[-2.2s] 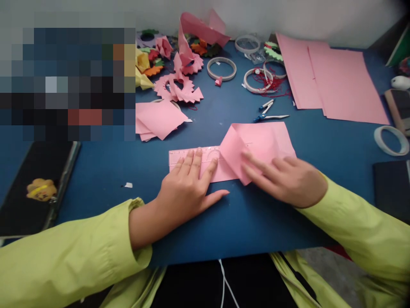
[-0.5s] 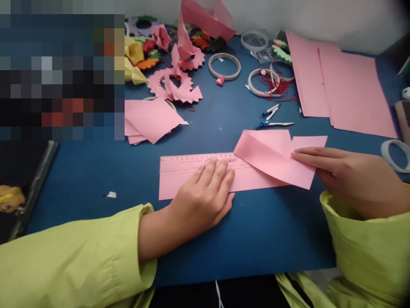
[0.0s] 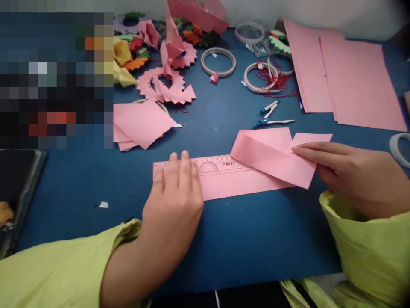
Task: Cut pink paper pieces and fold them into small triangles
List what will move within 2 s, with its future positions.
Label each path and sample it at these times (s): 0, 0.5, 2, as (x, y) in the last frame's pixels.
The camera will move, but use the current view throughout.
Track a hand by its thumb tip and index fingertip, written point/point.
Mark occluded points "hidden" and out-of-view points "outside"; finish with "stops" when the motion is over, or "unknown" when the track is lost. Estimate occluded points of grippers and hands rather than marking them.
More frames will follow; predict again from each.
clear plastic ruler: (206, 168) (224, 167) (227, 165)
left hand: (196, 185)/(201, 163) (205, 178)/(215, 167) (226, 188)/(229, 173)
right hand: (320, 156)/(298, 150) (318, 159)/(297, 152) (313, 161)/(295, 151)

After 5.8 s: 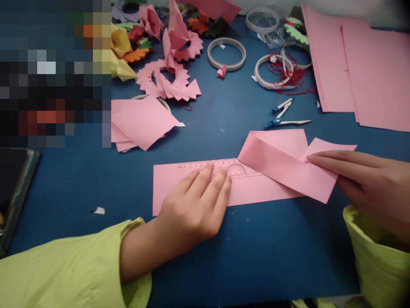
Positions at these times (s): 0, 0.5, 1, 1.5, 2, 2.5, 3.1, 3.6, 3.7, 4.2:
long pink paper offcut: hidden hidden hidden (278, 166) (282, 166) (272, 179) (275, 172) (287, 175) (289, 172) (298, 168)
left hand: (220, 190)/(230, 178) (219, 191)/(229, 179) (223, 196)/(236, 179) (231, 203)/(234, 180) (232, 201)/(239, 175) stops

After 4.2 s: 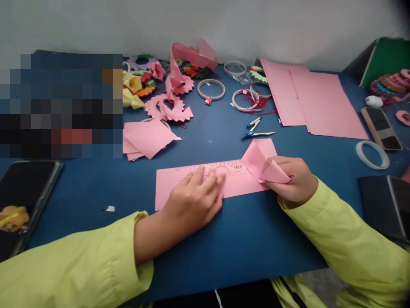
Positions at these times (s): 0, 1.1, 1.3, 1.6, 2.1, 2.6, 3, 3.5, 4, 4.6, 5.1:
clear plastic ruler: (220, 169) (220, 169) (220, 169) (220, 169) (248, 179) (248, 179) (243, 167) stops
long pink paper offcut: (264, 163) (270, 159) (270, 158) (273, 155) (273, 152) (277, 156) (276, 154) (275, 155) (273, 157) (272, 159) (280, 154)
left hand: (221, 193)/(224, 175) (219, 194)/(223, 180) (219, 194)/(223, 179) (219, 194)/(223, 178) (230, 183)/(237, 172) (225, 190)/(228, 181) (216, 177)/(222, 170) (220, 177)/(222, 168) (218, 176)/(221, 168) (236, 199)/(231, 171) (231, 190)/(230, 171)
right hand: (262, 176)/(271, 187) (276, 174)/(271, 160) (277, 173)/(271, 157) (278, 166)/(272, 150) (279, 162)/(277, 153) (278, 166)/(273, 160) (279, 163)/(276, 163) (280, 164)/(275, 159) (278, 167)/(266, 155) (274, 169)/(260, 156) (291, 160)/(283, 148)

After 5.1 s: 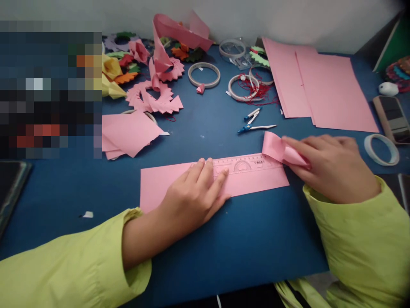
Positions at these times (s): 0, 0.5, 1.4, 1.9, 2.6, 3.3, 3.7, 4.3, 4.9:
clear plastic ruler: (240, 166) (242, 179) (253, 225) (245, 219) (245, 218) (246, 221) (228, 230) (232, 200) (231, 199)
pink paper rectangle: (202, 181) (198, 181) (201, 179) (200, 179) (200, 179) (193, 180) (177, 193) (174, 194) (171, 188)
long pink paper offcut: (282, 151) (282, 153) (283, 153) (281, 150) (281, 152) (280, 159) (257, 155) (262, 164) (260, 167)
left hand: (226, 192)/(224, 171) (238, 213)/(240, 186) (237, 227)/(248, 215) (232, 217)/(232, 214) (232, 218)/(233, 214) (233, 215)/(235, 207) (232, 232)/(217, 188) (233, 225)/(239, 190) (225, 204)/(232, 180)
right hand: (294, 158)/(285, 144) (282, 172)/(291, 172) (272, 187)/(286, 187) (273, 185)/(271, 169) (273, 147)/(282, 137) (271, 142)/(278, 146) (252, 143)/(253, 128) (264, 186)/(261, 126) (257, 184)/(248, 146)

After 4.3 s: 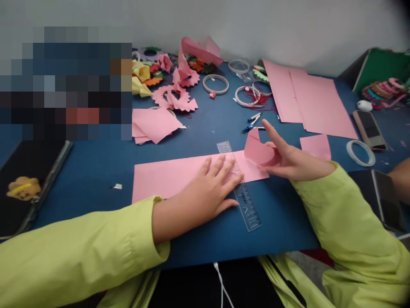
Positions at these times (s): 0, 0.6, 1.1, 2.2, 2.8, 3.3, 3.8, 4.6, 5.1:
clear plastic ruler: (238, 183) (237, 181) (232, 181) (228, 178) (229, 181) (223, 142) (230, 190) (230, 179) (228, 178)
pink paper rectangle: (189, 175) (187, 170) (185, 168) (178, 165) stops
long pink paper offcut: (263, 153) (261, 157) (261, 159) (273, 166) (248, 167) (233, 189) (228, 140) (173, 133) (176, 139)
left hand: (238, 203)/(243, 175) (232, 185)/(237, 167) (231, 187)/(239, 167) (230, 182)/(230, 157) (230, 181)/(224, 164) (234, 184)/(228, 159) (233, 174)/(233, 165) (231, 176)/(231, 157) (230, 177)/(228, 156)
right hand: (264, 171)/(262, 122) (258, 168)/(252, 140) (254, 164)/(242, 146) (284, 187)/(262, 170) (271, 135)/(266, 120) (287, 203)/(263, 212) (262, 116)/(206, 126) (255, 172)/(238, 156) (249, 170)/(237, 168)

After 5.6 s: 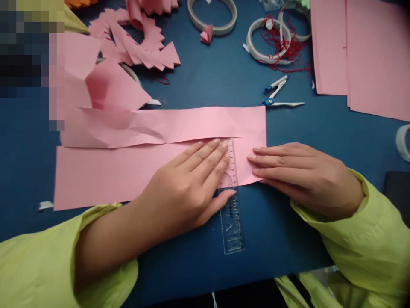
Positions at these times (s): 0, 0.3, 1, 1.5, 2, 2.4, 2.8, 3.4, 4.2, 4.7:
long pink paper offcut: (144, 127) (146, 126) (149, 127) (149, 127) (147, 129) (147, 130) (148, 130) (153, 128) (270, 69) (240, 95)
left hand: (230, 190)/(232, 158) (230, 190)/(232, 158) (231, 191)/(233, 158) (231, 191)/(233, 158) (234, 194)/(233, 158) (233, 194)/(235, 158) (235, 196)/(234, 158) (234, 194)/(234, 156) (235, 198)/(233, 156) (235, 198)/(232, 157)
right hand: (264, 177)/(252, 175) (266, 177)/(252, 175) (267, 177)/(253, 174) (268, 173)/(259, 174) (261, 169)/(254, 171) (247, 154)/(243, 161) (266, 164)/(260, 157) (232, 114)/(234, 115) outside (286, 102)/outside

